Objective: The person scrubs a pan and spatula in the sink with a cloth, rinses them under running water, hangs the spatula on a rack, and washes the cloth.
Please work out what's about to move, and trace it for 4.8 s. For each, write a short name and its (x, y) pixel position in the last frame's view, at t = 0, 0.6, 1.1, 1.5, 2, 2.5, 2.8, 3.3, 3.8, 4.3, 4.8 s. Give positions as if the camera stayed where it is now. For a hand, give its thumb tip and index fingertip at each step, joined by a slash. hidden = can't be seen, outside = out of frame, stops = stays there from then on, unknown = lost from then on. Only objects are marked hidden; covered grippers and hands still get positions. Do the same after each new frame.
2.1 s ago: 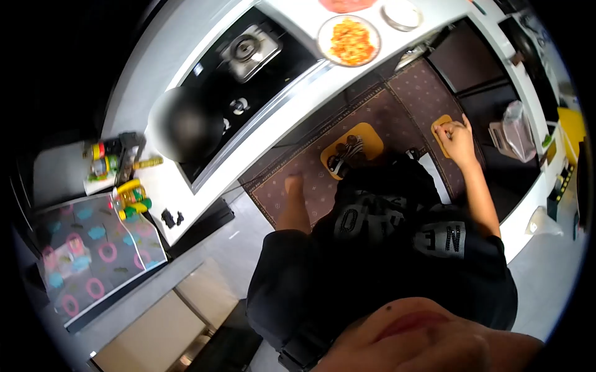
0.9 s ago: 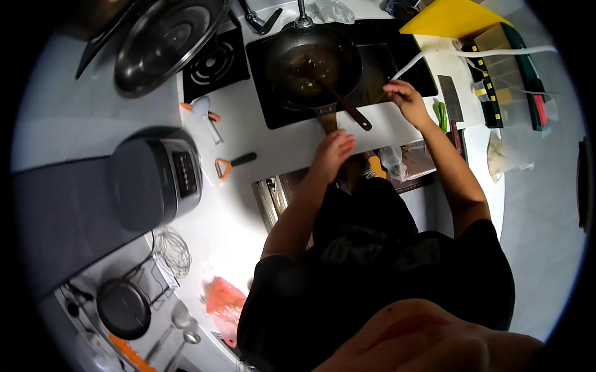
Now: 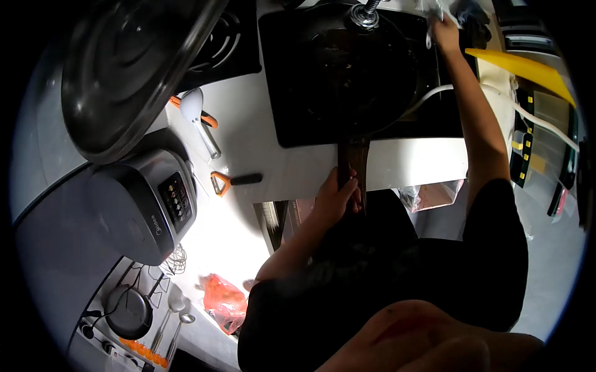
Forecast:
dark wooden spatula: (343, 139) (340, 150) (338, 151) (336, 150) (338, 150) (336, 149) (333, 148) (339, 148) (341, 147) (329, 146) (338, 150)
silver-grey dishcloth: (433, 13) (346, 60) (342, 55) (353, 69) (343, 74) (345, 53) (331, 71) (357, 63) (359, 66) (374, 76) (380, 70)
left hand: (354, 178)/(353, 172) (342, 206)/(343, 203) (336, 208)/(339, 205) (334, 204)/(337, 201) (338, 204)/(340, 202) (329, 207)/(331, 205) (322, 212)/(325, 210) (324, 215)/(328, 210) (328, 217)/(331, 216) (324, 216)/(326, 214) (334, 220)/(336, 218)
right hand: (428, 16)/(425, 14) (355, 81)/(344, 75) (349, 65)/(338, 58) (363, 80)/(355, 72) (344, 85)/(336, 77) (352, 64)/(352, 57) (340, 69)/(336, 66) (364, 63)/(357, 55) (364, 70)/(360, 64) (381, 61)/(368, 63) (363, 64)/(360, 68)

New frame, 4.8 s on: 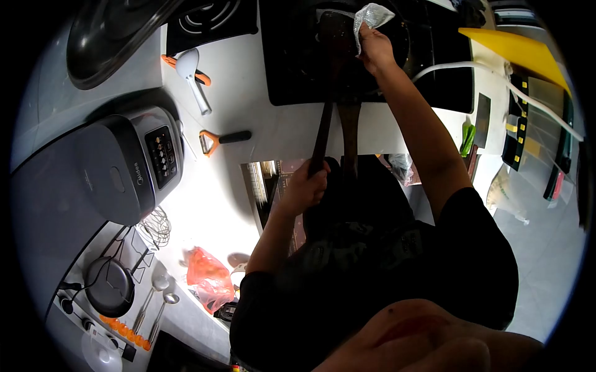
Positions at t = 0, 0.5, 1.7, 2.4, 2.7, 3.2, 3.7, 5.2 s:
dark wooden spatula: (329, 102) (329, 104) (309, 99) (314, 104) (323, 103) (323, 102) (326, 98) (295, 100)
silver-grey dishcloth: (370, 20) (359, 14) (372, 29) (338, 42) (348, 35) (349, 23) (388, 34) (347, 29)
left hand: (324, 172)/(326, 171) (321, 175)/(323, 173) (293, 164)/(303, 163) (304, 162)/(296, 153) (308, 165)/(299, 155) (309, 164)/(299, 153) (306, 163)/(297, 153) (309, 156)/(302, 148)
right hand: (356, 26)/(353, 30) (359, 26)/(354, 25) (382, 27)/(372, 25) (337, 64)/(335, 46) (340, 52)/(345, 46) (348, 28)/(353, 33) (391, 23)/(378, 22) (361, 40)/(356, 37)

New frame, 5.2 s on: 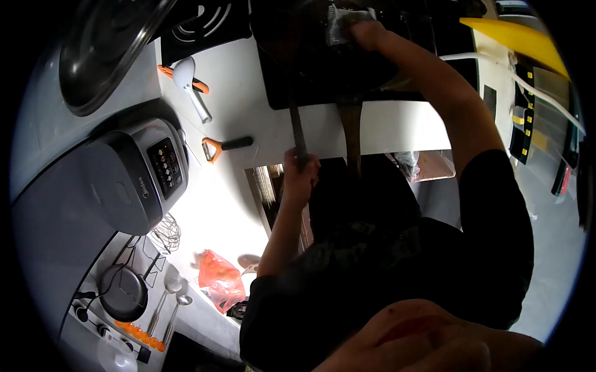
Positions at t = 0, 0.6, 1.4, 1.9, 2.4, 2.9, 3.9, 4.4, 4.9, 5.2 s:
dark wooden spatula: (293, 104) (315, 103) (308, 102) (297, 104) (293, 104) stops
silver-grey dishcloth: (345, 25) (382, 58) (360, 17) (287, 21) (373, 23) (327, 12) (281, 25) outside (332, 7) (335, 54)
left hand: (311, 161)/(304, 152) (359, 164)/(340, 160) (357, 159)/(344, 159) (355, 160)/(338, 160) (353, 159)/(336, 161) (350, 161)/(333, 162) (347, 160)/(330, 159) stops
right hand: (359, 36)/(354, 33) (405, 61)/(403, 59) (388, 22)/(380, 17) (277, 30)/(279, 22) (388, 32)/(388, 25) (355, 21)/(344, 16) (282, 44)/(277, 35) (365, 8)/outside (366, 14)/(356, 6) (346, 73)/(341, 70)

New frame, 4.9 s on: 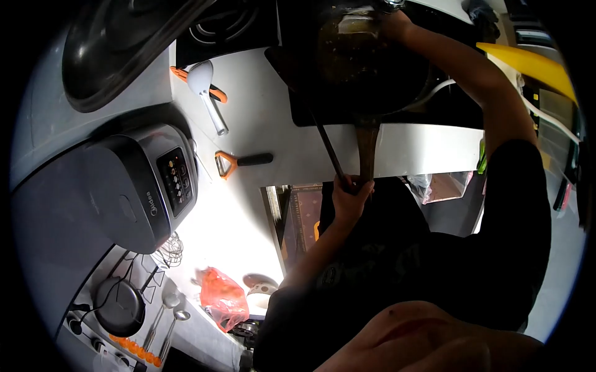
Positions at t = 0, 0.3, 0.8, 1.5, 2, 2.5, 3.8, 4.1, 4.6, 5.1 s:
black wok with wooden handle: (364, 56) (362, 54) (363, 52) (374, 55) (374, 55) (374, 55) (359, 55) (366, 51) (376, 42) (383, 39)
dark wooden spatula: (315, 119) (318, 120) (322, 120) (336, 115) (372, 118) (395, 106) (461, 125) (472, 132) stops
silver-grey dishcloth: (359, 23) (360, 72) (386, 23) (407, 42) (406, 60) (382, 92) (438, 102) (451, 110) (454, 111) (455, 115)
left hand: (369, 182)/(352, 182) (370, 181)/(352, 181) (366, 181)/(356, 181) (343, 167)/(345, 178) (376, 162)/(376, 164) (414, 155)/(398, 147) (371, 171)/(365, 181) (380, 167)/(373, 175) (392, 156)/(377, 157) (412, 163)/(404, 167)
right hand: (393, 34)/(382, 24) (370, 93)/(364, 89) (390, 38)/(387, 34) (428, 40)/(419, 35) (424, 60)/(419, 50) (407, 78)/(398, 75) (461, 101)/(449, 96) (472, 110)/(462, 103) (471, 109)/(462, 106) (471, 114)/(462, 108)

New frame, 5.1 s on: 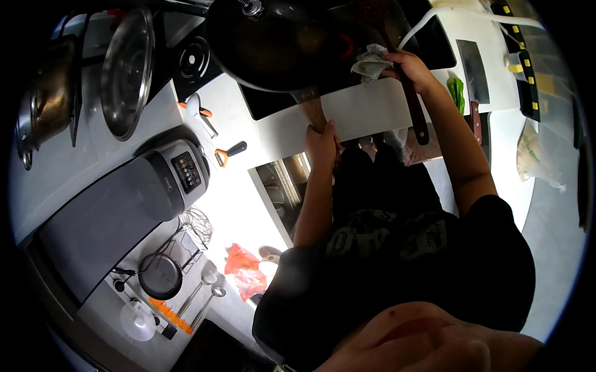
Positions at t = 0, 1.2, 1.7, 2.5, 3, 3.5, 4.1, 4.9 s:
black wok with wooden handle: (266, 39) (319, 42) (319, 40) (360, 14) (355, 17) (331, 23) (316, 44) (297, 42)
dark wooden spatula: (402, 73) (449, 66) (437, 77) (463, 82) (443, 83) (429, 74) (361, 74) (325, 61)
silver-grey dishcloth: (372, 62) (423, 60) (408, 70) (438, 80) (413, 65) (395, 66) (331, 80) (304, 65)
left hand: (332, 122)/(329, 127) (386, 127)/(387, 140) (380, 124)/(370, 126) (400, 111)/(391, 109) (355, 126)/(342, 118) (360, 136)/(354, 134) (353, 154)/(349, 154) (331, 123)/(331, 130)
right hand: (387, 52)/(381, 53) (442, 54)/(434, 51) (424, 62)/(417, 59) (455, 76)/(449, 72) (430, 60)/(420, 58) (417, 59)/(404, 56) (343, 63)/(336, 67) (306, 56)/(307, 54)

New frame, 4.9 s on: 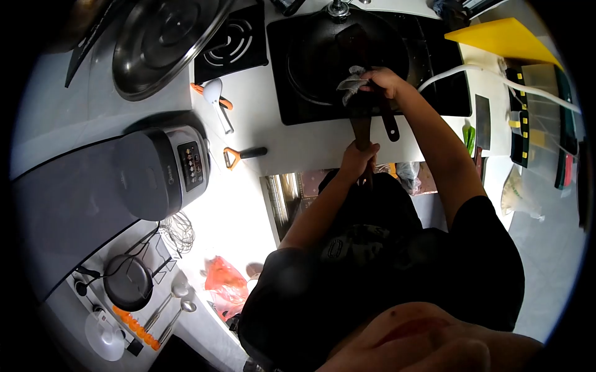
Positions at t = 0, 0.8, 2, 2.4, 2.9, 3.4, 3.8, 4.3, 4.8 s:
dark wooden spatula: (374, 86) (366, 77) (325, 95) (339, 91) (325, 92) (322, 91) (317, 97) (332, 85) (348, 89)
silver-grey dishcloth: (353, 84) (349, 78) (346, 66) (345, 40) (334, 41) (355, 40) (342, 41) (352, 43) (383, 41)
faucet lever handle: (293, 7) outside (299, 8) stops
left hand: (378, 145)/(374, 152) outside (318, 37)/(320, 49) (331, 31)/(343, 37) (332, 36)/(342, 47) (310, 38)/(334, 49) (304, 38)/(327, 51) (327, 41)/(342, 48) (338, 48)/(347, 54)
right hand: (360, 76)/(357, 74) (357, 69)/(363, 56) (350, 78)/(346, 64) (346, 41)/(341, 37) (332, 56)/(330, 44) (361, 27)/(351, 32) (339, 31)/(335, 29) (349, 38)/(353, 47) (372, 34)/(370, 38)

